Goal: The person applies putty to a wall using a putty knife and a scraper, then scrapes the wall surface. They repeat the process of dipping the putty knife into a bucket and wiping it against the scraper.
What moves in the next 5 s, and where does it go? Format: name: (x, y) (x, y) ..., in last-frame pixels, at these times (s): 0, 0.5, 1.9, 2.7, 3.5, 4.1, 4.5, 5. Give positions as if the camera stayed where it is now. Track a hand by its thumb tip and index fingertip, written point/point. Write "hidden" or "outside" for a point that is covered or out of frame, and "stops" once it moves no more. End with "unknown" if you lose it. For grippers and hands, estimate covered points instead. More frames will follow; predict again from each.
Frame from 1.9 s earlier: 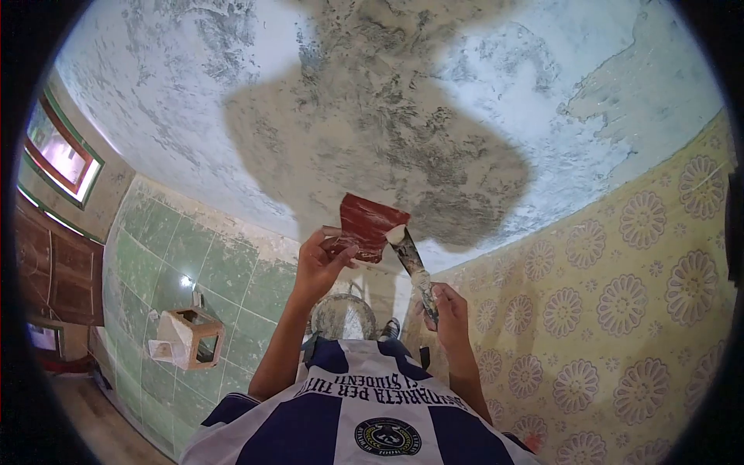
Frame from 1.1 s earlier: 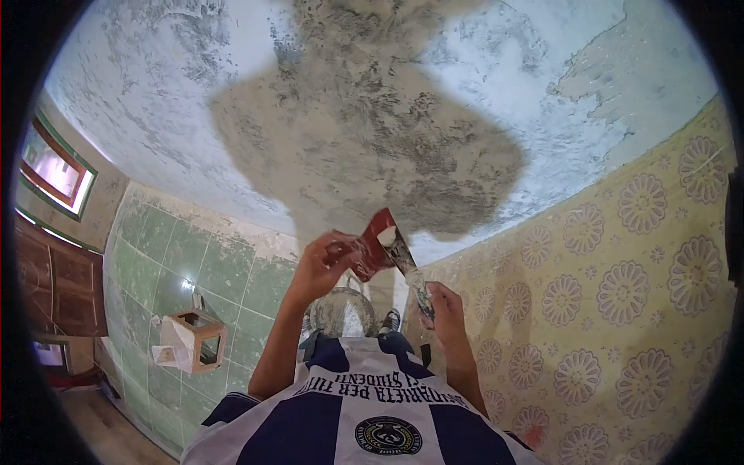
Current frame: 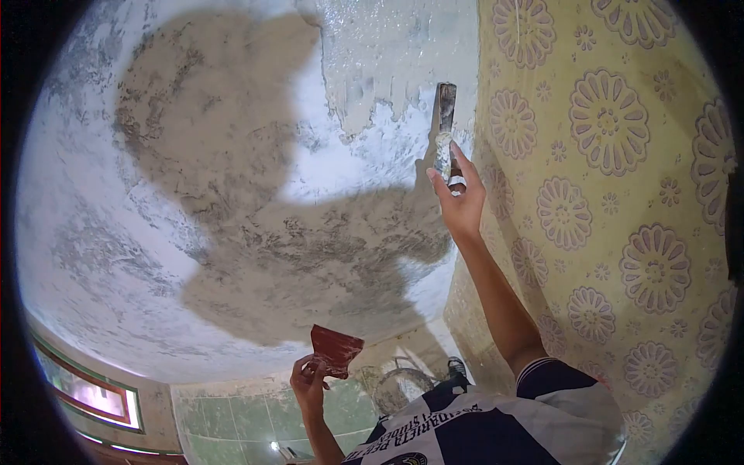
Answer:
metal putty knife: (444, 134) (449, 146) (440, 148) (442, 192) (445, 148) (444, 150) (446, 148) (408, 262)
left hand: (323, 365)/(314, 356) (323, 365)/(314, 357) (319, 368)/(310, 360) (316, 368)/(308, 360) (320, 365)/(312, 357) (324, 362)/(315, 354) (324, 364)/(315, 355) (310, 349)/(308, 338)
right hand: (433, 173)/(453, 144) (431, 182)/(456, 158) (427, 183)/(448, 157) (432, 221)/(450, 195) (433, 183)/(456, 156) (433, 186)/(455, 159) (433, 185)/(457, 158) (414, 292)/(413, 268)

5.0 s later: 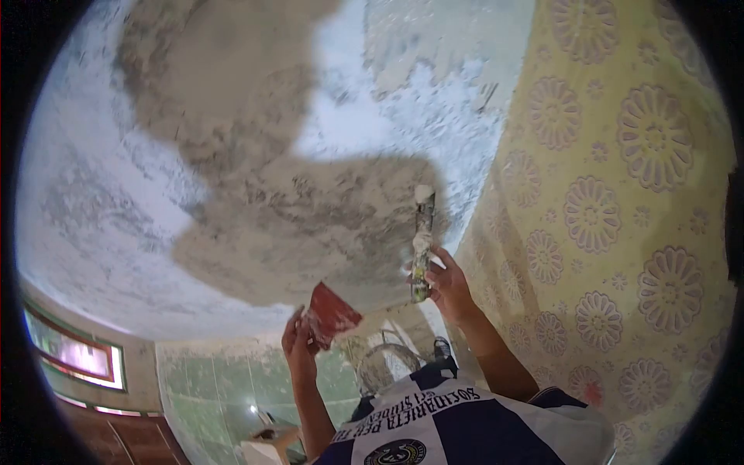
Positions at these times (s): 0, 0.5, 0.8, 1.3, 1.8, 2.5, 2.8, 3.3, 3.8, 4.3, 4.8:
red plastic scraper: (329, 315) (317, 309) (298, 302) (313, 293) (321, 298) (324, 311) stops
metal putty knife: (422, 238) (365, 301) (395, 286) (377, 302) (383, 279) (484, 130) (476, 142) (482, 131) (487, 120) (489, 138) (478, 165)
left hand: (306, 320)/(304, 308) (288, 303)/(292, 286) (269, 308)/(274, 295) (291, 310)/(291, 302) (302, 316)/(300, 309) (304, 325)/(303, 319) stops
right hand: (426, 271)/(426, 245) (391, 314)/(371, 298) (412, 309)/(400, 287) (405, 314)/(388, 304) (417, 299)/(383, 287) (467, 169)/(489, 141) (460, 179)/(480, 154) (465, 166)/(487, 142) (469, 159)/(491, 134) (469, 175)/(490, 152) (463, 195)/(483, 174)

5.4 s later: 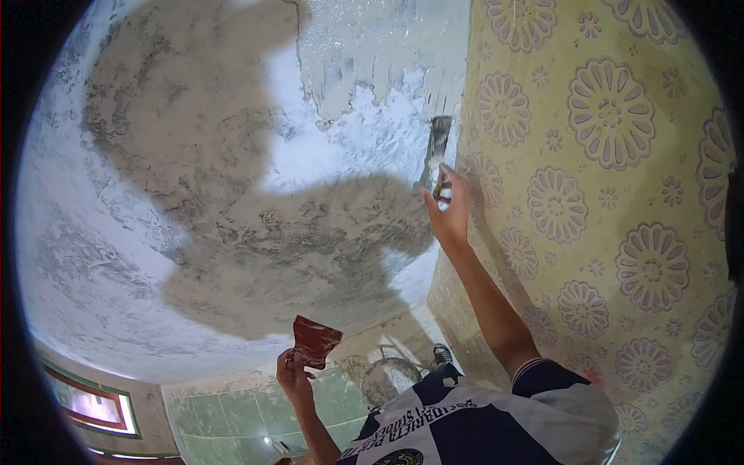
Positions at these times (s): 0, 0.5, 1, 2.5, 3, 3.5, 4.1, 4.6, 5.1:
metal putty knife: (436, 157) (439, 140) (445, 131) (448, 125) (453, 146) (440, 194) (413, 139) (425, 127) (406, 229)
right hand: (428, 190)/(444, 165) (430, 175)/(448, 149) (433, 169)/(451, 143) (437, 161)/(454, 138) (439, 185)/(457, 161) (430, 223)/(445, 200) (401, 178)/(420, 150) (406, 167)/(426, 141) (401, 260)/(413, 240)

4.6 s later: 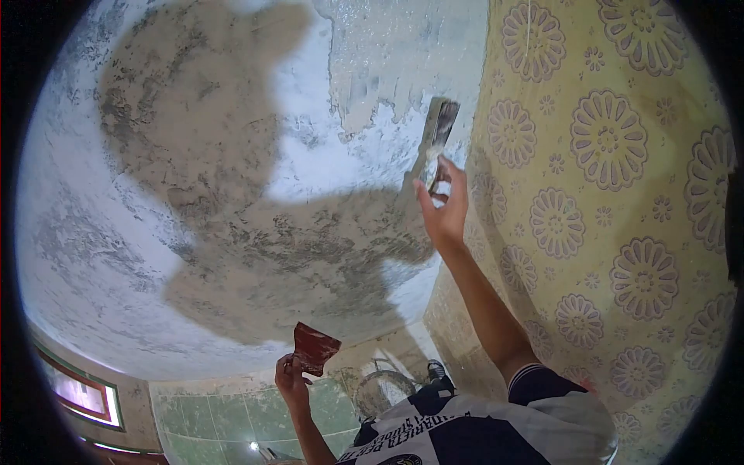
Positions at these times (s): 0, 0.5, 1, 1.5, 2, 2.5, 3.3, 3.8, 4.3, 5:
red plastic scraper: (313, 348) (310, 352) (283, 376) (276, 406) (340, 433) (415, 439) (446, 443) (446, 447) (450, 442) (434, 443)
metal putty knife: (438, 146) (412, 242) (360, 339) (382, 372) (428, 386) (478, 388) (506, 405) (496, 424) (502, 422) (493, 426)
left hand: (295, 360)/(295, 355) (293, 365)/(294, 361) (267, 388)/(271, 384) (256, 404)/(267, 408) (311, 432)/(325, 435) (384, 439)/(392, 437) (417, 443)/(423, 439) (420, 446)/(427, 444) (425, 443)/(432, 437) (408, 444)/(419, 437)
right hand: (419, 183)/(438, 159) (405, 272)/(418, 253) (374, 358)/(372, 345) (397, 378)/(389, 386) (427, 410)/(432, 403) (471, 416)/(469, 413) (499, 434)/(498, 424) (492, 447)/(494, 439) (498, 443)/(505, 433) (507, 428)/(507, 418)

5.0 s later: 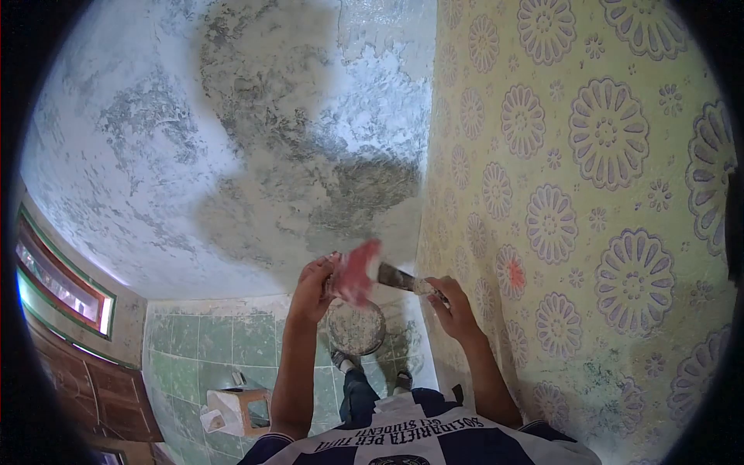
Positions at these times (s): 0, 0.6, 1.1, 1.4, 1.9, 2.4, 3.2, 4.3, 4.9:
red plastic scraper: (355, 272) (351, 244) (343, 235) (322, 214) (292, 223) (292, 231) stops
metal putty knife: (415, 285) (412, 290) (392, 268) (361, 240) (349, 173) (393, 98) (395, 82) (386, 106) (389, 105)
left hand: (332, 258)/(343, 257) (323, 242)/(327, 241) (318, 242)/(319, 239) (301, 221)/(301, 217) (278, 226)/(279, 224) (275, 233)/(277, 234) (279, 225)/(280, 228) (281, 231)/(282, 234) (278, 231)/(281, 235)
right hand: (430, 297)/(429, 280) (436, 295)/(420, 317) (413, 273)/(399, 296) (382, 243)/(368, 265) (362, 189)/(346, 190) (382, 120)/(399, 108) (383, 104)/(399, 93) (375, 125)/(392, 112) (377, 122)/(394, 111)

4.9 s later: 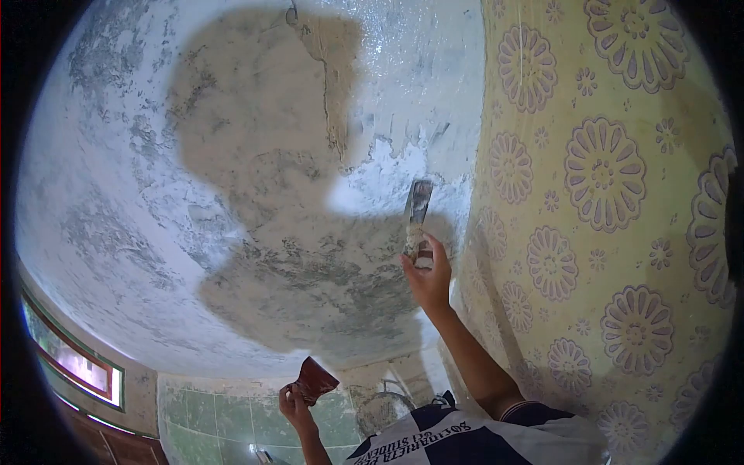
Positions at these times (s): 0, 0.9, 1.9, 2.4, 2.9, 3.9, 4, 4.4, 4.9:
red plastic scraper: (314, 380) (318, 382) (315, 385) (298, 393) (289, 411) outside outside outside hidden
metal putty knife: (416, 223) (426, 204) (409, 222) (410, 175) (385, 380) outside outside outside hidden
left hand: (294, 386)/(297, 387) (298, 388)/(299, 388) (295, 392)/(297, 390) (279, 400)/(282, 399) (268, 410)/(271, 410) outside outside outside unknown
right hand: (402, 255)/(423, 232) (409, 241)/(431, 217) (400, 255)/(418, 233) (394, 218)/(419, 193) (385, 394)/(388, 382) outside outside outside unknown

